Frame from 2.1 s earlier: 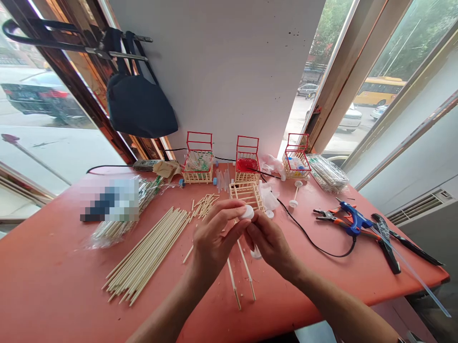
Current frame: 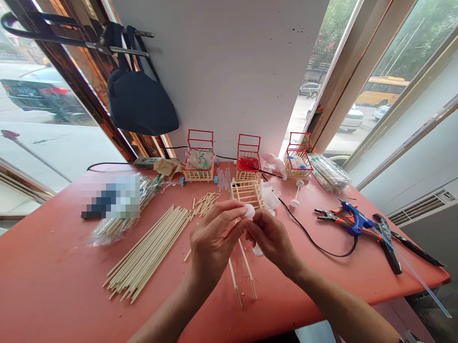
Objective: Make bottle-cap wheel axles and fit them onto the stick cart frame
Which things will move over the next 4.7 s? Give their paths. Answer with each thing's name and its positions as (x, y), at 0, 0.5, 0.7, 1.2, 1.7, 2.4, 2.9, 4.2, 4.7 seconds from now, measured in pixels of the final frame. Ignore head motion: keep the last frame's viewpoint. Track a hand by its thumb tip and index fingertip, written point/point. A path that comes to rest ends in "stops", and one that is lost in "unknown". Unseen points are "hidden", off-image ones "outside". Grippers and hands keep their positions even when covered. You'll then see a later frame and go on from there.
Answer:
left hand: (248, 217)/(251, 211) (246, 217)/(251, 212) (246, 217)/(250, 213) (249, 219)/(245, 203) (245, 219)/(251, 211) (247, 218)/(246, 204) (244, 218)/(251, 211) (247, 220)/(246, 202) (244, 220)/(251, 211)

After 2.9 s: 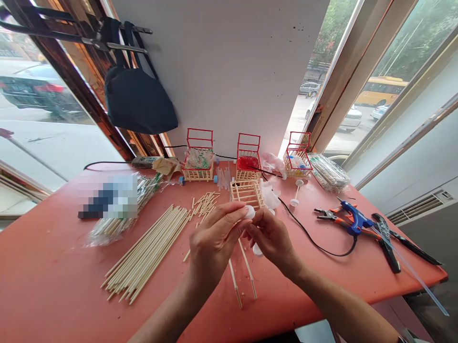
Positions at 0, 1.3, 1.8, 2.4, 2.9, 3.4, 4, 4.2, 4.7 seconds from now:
left hand: (244, 218)/(252, 211) (248, 220)/(247, 202) (244, 220)/(252, 210) (247, 218)/(247, 202) (245, 218)/(250, 207) (246, 220)/(251, 212) (246, 220)/(252, 212) (246, 220)/(253, 213) (251, 222)/(242, 190)
right hand: (246, 224)/(252, 230) (246, 222)/(254, 228) (246, 223)/(254, 229) (246, 221)/(254, 228) (248, 222)/(244, 232) stops

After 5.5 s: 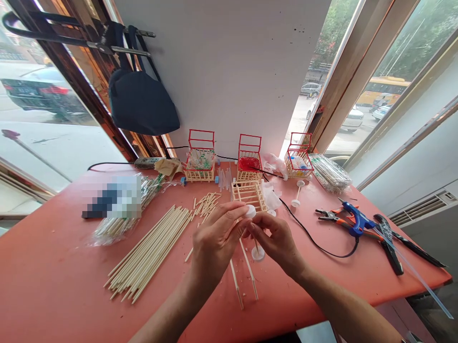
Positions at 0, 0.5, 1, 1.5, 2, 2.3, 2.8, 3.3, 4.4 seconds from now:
stick axle with two white bottle-cap wheels: (254, 233) (254, 235) (254, 232) (254, 232) (254, 232) (255, 231) (255, 235) (251, 231) (265, 213)
left hand: (247, 218)/(253, 210) (244, 219)/(252, 211) (249, 220)/(245, 201) (246, 219)/(253, 211) (248, 221)/(248, 202) (248, 220)/(251, 208) (246, 218)/(254, 212) (239, 204)/(238, 205) (260, 236)/(261, 218)
right hand: (246, 222)/(247, 232) (246, 224)/(248, 235) (248, 221)/(251, 232) (248, 223)/(249, 233) (247, 222)/(251, 233) (247, 222)/(253, 231) (246, 224)/(250, 232) (254, 222)/(247, 213) (262, 214)/(266, 223)

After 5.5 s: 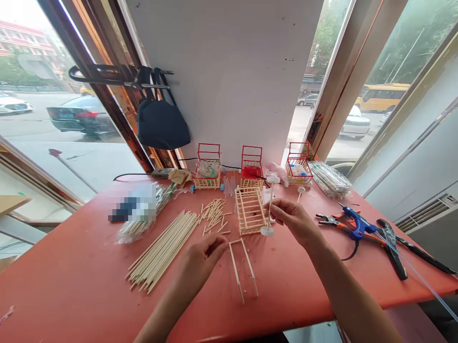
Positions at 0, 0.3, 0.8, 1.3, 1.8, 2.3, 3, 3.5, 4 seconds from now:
stick axle with two white bottle-cap wheels: (270, 208) (268, 210) (253, 229) (247, 229) (244, 238) (246, 268) (247, 298) (243, 299) (244, 302)
left hand: (227, 241)/(224, 251) (217, 272)/(221, 275) (226, 265)/(235, 262) (232, 267)/(242, 265) (226, 276)/(232, 276) (207, 273)/(212, 274) (226, 267)/(233, 268) (231, 269)/(237, 270) (241, 266)/(250, 267)
right hand: (269, 206)/(266, 211) (266, 211)/(263, 215) (254, 230)/(253, 234) (251, 231)/(253, 235) (250, 239)/(251, 242) (256, 261)/(261, 274) (259, 293)/(256, 301) (253, 292)/(253, 299) (256, 295)/(253, 299)

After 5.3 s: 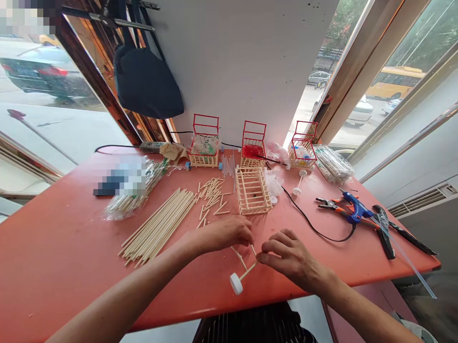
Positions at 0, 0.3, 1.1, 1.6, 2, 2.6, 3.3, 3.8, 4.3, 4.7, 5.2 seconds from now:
stick axle with two white bottle-cap wheels: (253, 265) (259, 254) (271, 247) (267, 251) (273, 259) (274, 262) (272, 253) (270, 250) (278, 251) (275, 251) (278, 246)
U-shaped wooden stick frame: (242, 248) (242, 242) (232, 246) (232, 247) (232, 247) (232, 247) (232, 247) (232, 247) (232, 247) (232, 247) (231, 250)
left hand: (252, 244)/(250, 253) (253, 237)/(251, 245) (244, 239)/(246, 243) (273, 254)/(264, 266) (284, 264)/(270, 276) (285, 266)/(272, 280) (276, 256)/(272, 271) (273, 255)/(271, 267) (244, 239)/(248, 235) (246, 237)/(249, 238) (249, 233)/(247, 240)
right hand: (265, 256)/(258, 258) (270, 246)/(263, 248) (277, 237)/(271, 243) (270, 245)/(266, 247) (279, 245)/(276, 251) (271, 261)/(276, 265) (270, 253)/(274, 257) (270, 248)/(272, 254) (279, 250)/(280, 254) (280, 254)/(278, 254) (283, 250)/(280, 250)

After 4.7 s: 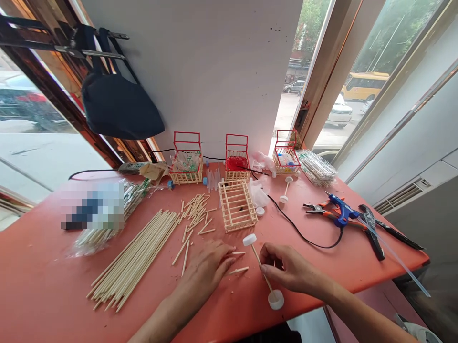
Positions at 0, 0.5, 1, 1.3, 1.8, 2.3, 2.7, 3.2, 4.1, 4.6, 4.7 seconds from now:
stick axle with two white bottle-cap wheels: (262, 269) (265, 262) (256, 258) (255, 250) (252, 248) (249, 245) (244, 253) (254, 271) (256, 269) (256, 261) (256, 255)
U-shaped wooden stick frame: (220, 269) (217, 274) (222, 286) (227, 283) (232, 280) (229, 273) (224, 263) (221, 251) (223, 245) (224, 240) (225, 239)
left hand: (232, 257)/(236, 256) (233, 252)/(233, 260) (235, 263)/(230, 263) (236, 260)/(232, 260) (239, 256)/(236, 255) (239, 258)/(237, 253) (233, 263)/(235, 266) (229, 273)/(241, 280) (226, 271)/(239, 271) (227, 254)/(239, 253) (229, 240)/(234, 236)
right hand: (267, 271)/(265, 272) (271, 267)/(267, 267) (260, 259)/(257, 260) (254, 249)/(255, 251) (252, 248)/(250, 250) (248, 246)/(246, 250) (252, 251)/(246, 252) (267, 262)/(253, 263) (266, 257)/(254, 262) (269, 253)/(256, 256) (271, 247)/(256, 249)

